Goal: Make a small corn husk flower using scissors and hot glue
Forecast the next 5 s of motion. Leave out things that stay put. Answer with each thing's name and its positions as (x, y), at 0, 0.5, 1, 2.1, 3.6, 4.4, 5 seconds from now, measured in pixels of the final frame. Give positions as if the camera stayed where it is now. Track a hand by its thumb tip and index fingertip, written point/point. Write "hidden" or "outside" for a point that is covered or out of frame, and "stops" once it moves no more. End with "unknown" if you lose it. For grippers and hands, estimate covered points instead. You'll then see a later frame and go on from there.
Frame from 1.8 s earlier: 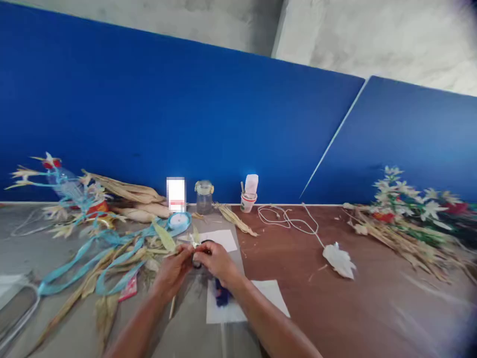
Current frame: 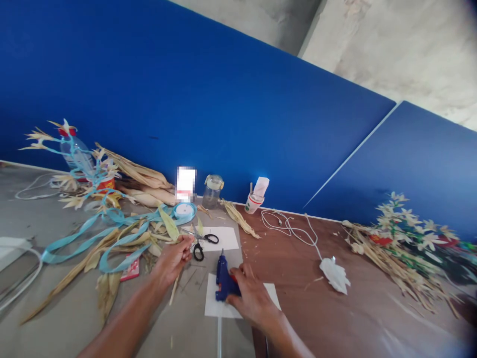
blue hot glue gun: (225, 280) (229, 277) (226, 258) (220, 264) (220, 266) stops
right hand: (234, 301)/(229, 275) (243, 294)/(233, 275) (219, 266)/(216, 268) (214, 272)/(219, 276) (215, 276)/(221, 279) stops

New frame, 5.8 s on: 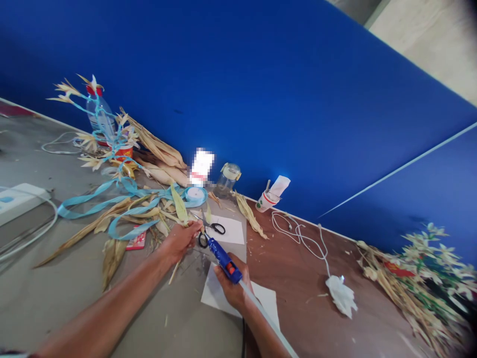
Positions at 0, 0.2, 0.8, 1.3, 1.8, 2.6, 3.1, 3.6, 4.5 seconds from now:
small corn husk flower: (202, 226) (202, 226) (201, 226) (200, 225) (201, 226) (208, 232) (203, 231) (217, 233) (217, 236)
left hand: (207, 220)/(198, 231) (209, 222)/(200, 232) (206, 220)/(195, 229) (204, 220)/(194, 229) (206, 222)/(199, 232) (211, 227)/(204, 241) (213, 242)/(215, 234) (216, 242)/(216, 249) (207, 245)/(213, 251)
right hand: (217, 265)/(224, 274) (216, 263)/(223, 271) (216, 263)/(225, 271) (221, 266)/(226, 265) (234, 286)/(230, 264) (211, 238)/(208, 234) (227, 227)/(228, 228) (235, 222)/(236, 225) (224, 228)/(225, 230)

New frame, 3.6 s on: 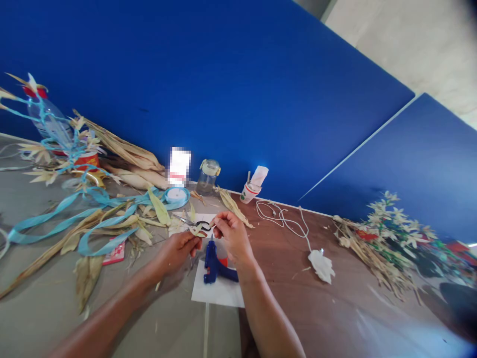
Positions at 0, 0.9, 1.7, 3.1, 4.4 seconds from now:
left hand: (200, 241)/(200, 248) (191, 245)/(198, 250) (190, 244)/(196, 250) (190, 236)/(196, 243) (191, 235)/(195, 244)
right hand: (215, 218)/(217, 220) (206, 226)/(207, 228) (205, 226)/(206, 228) (204, 227)/(205, 229) (201, 231)/(200, 224)

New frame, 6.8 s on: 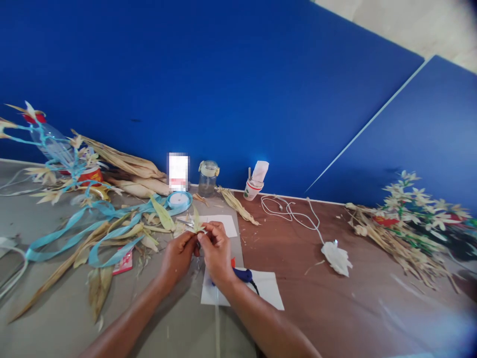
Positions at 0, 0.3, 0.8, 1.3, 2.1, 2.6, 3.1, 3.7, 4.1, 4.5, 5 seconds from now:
black-handled scissors: (191, 225) (191, 225) (191, 225) (191, 225) (191, 225) (191, 225) (191, 225) (187, 239) (191, 235) (198, 232) (187, 243)
small corn husk flower: (198, 229) (197, 229) (198, 230) (199, 230) (197, 230) (175, 219) (182, 225) stops
left hand: (197, 237)/(199, 248) (197, 238)/(197, 251) (197, 241)/(197, 252) (196, 241)/(197, 252) (195, 238)/(198, 249) (179, 223)/(184, 223) (182, 226)/(187, 231) (182, 227)/(188, 233) (179, 226)/(187, 231) (179, 226)/(186, 229) (177, 229)/(182, 230)
right hand: (199, 234)/(198, 229) (197, 236)/(197, 235) (198, 236)/(199, 238) (198, 236)/(199, 241) (197, 236)/(197, 234) (241, 210)/(241, 201) (198, 237)/(202, 230) (199, 238)/(200, 230) (206, 235)/(204, 227) (215, 233)/(210, 226) (212, 246)/(207, 238)

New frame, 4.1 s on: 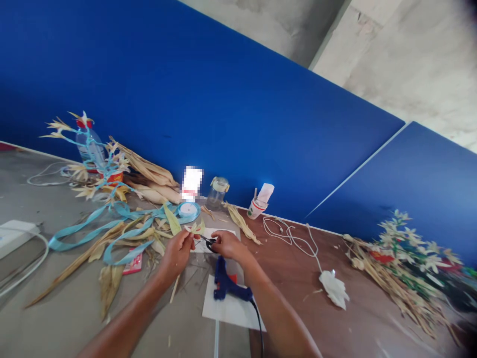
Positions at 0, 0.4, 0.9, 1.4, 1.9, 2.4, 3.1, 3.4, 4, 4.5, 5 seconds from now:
black-handled scissors: (208, 242) (224, 237) (224, 243) (225, 247) (223, 248) (222, 248) (221, 248) (222, 248) (222, 250) (225, 249) (241, 232)
left hand: (193, 233)/(198, 239) (193, 234)/(197, 237) (190, 236)/(194, 238) (187, 235)/(193, 240) (186, 235)/(190, 241) (186, 236)/(191, 242) (187, 238)/(192, 243) (187, 239)/(192, 243) (186, 240)/(196, 240) (186, 240)/(195, 242) (190, 240)/(196, 243)
right hand: (213, 246)/(211, 238) (226, 244)/(219, 237) (224, 256)/(218, 248) (232, 258)/(223, 254) (229, 261)/(221, 257) (229, 262)/(222, 258) (229, 261)/(223, 258) (228, 261)/(222, 259) (229, 263)/(223, 262) (232, 259)/(226, 258) (238, 245)/(236, 236)

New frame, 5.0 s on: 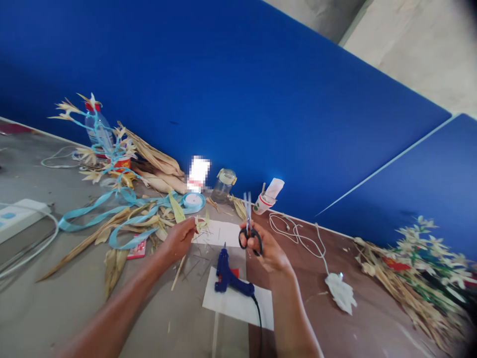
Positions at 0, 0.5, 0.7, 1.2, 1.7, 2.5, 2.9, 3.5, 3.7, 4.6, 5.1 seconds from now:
black-handled scissors: (249, 229) (230, 229) (229, 229) (231, 230) (231, 229) (232, 229) (232, 229) (238, 228) (237, 227) (232, 229) (229, 228)
small corn husk flower: (200, 225) (213, 238) (214, 240) (215, 242) (215, 240) (212, 236) (205, 228) (198, 218) (202, 219) (218, 243) (216, 242)
left hand: (193, 230)/(200, 235) (203, 241)/(211, 246) (203, 241)/(212, 246) (203, 243)/(213, 247) (205, 242)/(213, 246) (206, 239)/(210, 245) (206, 232)/(210, 236) (202, 224)/(203, 228) (207, 228)/(208, 232) (218, 249)/(219, 240) (217, 244)/(216, 243)
right hand: (243, 241)/(241, 230) (220, 241)/(225, 227) (219, 243)/(224, 229) (221, 247)/(225, 230) (222, 245)/(226, 229) (223, 244)/(227, 230) (224, 244)/(227, 229) (230, 242)/(233, 227) (230, 242)/(232, 228) (226, 240)/(227, 228) (221, 240)/(226, 227)

